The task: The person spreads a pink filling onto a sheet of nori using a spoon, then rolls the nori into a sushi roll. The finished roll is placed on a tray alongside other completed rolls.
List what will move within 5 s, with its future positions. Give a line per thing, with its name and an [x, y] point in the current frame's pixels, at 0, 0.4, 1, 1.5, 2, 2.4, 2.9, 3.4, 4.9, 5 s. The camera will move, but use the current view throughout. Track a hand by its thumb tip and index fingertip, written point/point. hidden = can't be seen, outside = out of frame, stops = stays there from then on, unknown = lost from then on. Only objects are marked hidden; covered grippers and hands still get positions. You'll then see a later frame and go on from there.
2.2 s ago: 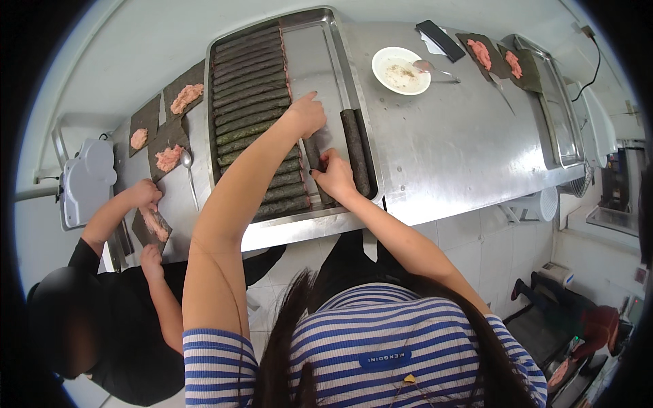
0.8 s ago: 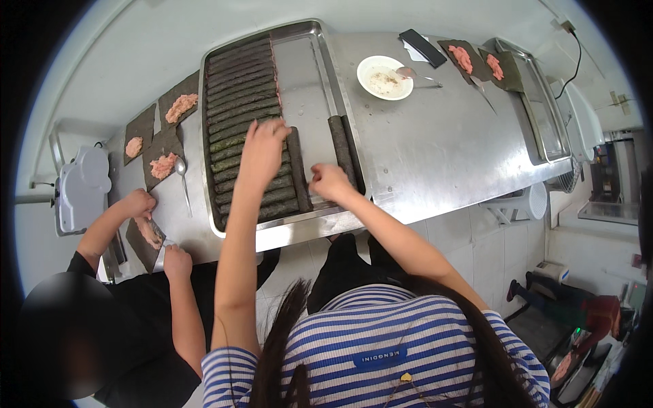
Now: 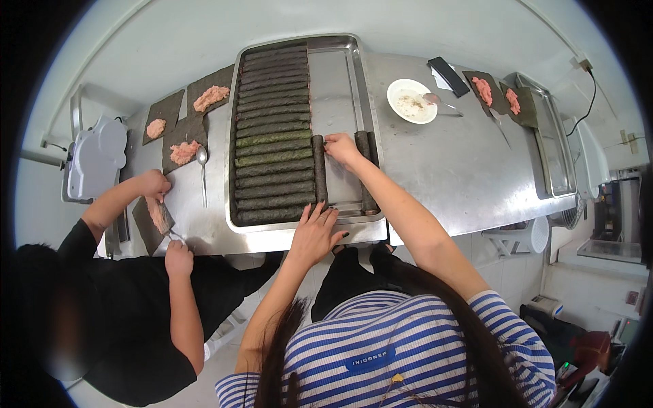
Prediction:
metal spoon: [498, 124] [498, 124] [498, 124] [493, 124] [500, 124] [374, 132] [332, 148] [336, 144] [393, 99] [446, 100]
left hand: [346, 231]/[334, 211] [346, 234]/[333, 216] [377, 229]/[364, 206] [439, 230]/[433, 216] [407, 223]/[403, 211] [321, 211]/[307, 207] [316, 211]/[305, 199] [310, 205]/[307, 194] [332, 185]/[335, 164] [334, 183]/[335, 161]
right hand: [324, 145]/[321, 140] [338, 146]/[335, 139] [487, 131]/[486, 124] [493, 132]/[497, 124] [497, 130]/[497, 127] [367, 151]/[356, 149] [320, 160]/[315, 159] [322, 156]/[317, 155] [379, 114]/[372, 110] [429, 110]/[424, 104]

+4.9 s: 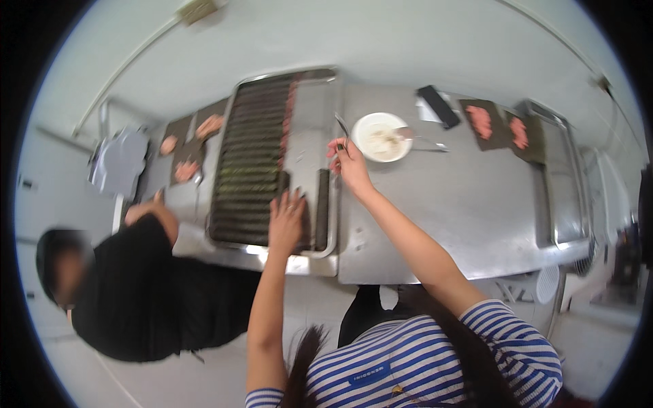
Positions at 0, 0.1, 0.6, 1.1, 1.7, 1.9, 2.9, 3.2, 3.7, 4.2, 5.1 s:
metal spoon: [345, 138] [406, 136] [467, 152] [488, 221] [478, 195] [478, 189] [475, 194] [484, 183] [485, 214] [481, 185] [480, 181]
nori sheet with pink filling: [485, 124] [485, 124] [486, 134] [488, 214] [480, 213] stops
left hand: [296, 216]/[302, 197] [297, 215]/[300, 195] [399, 255]/[410, 241] [439, 239]/[446, 222] [450, 235]/[452, 219] [452, 236]/[453, 221] [460, 239]/[456, 219] stops
right hand: [341, 151]/[334, 147] [399, 146]/[393, 139] [470, 160]/[470, 161] [491, 235]/[484, 226] [482, 201]/[483, 201] [485, 194]/[484, 194] [480, 198]/[481, 198] [489, 188]/[489, 188] [489, 211]/[488, 211] [486, 190]/[487, 189] [486, 184]/[485, 183]

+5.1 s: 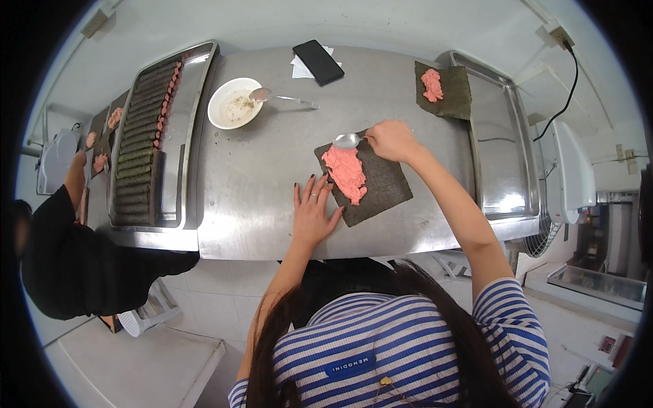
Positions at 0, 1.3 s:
metal spoon: [362, 138] [347, 150]
right hand: [371, 141]/[374, 141] [355, 155]/[359, 153]

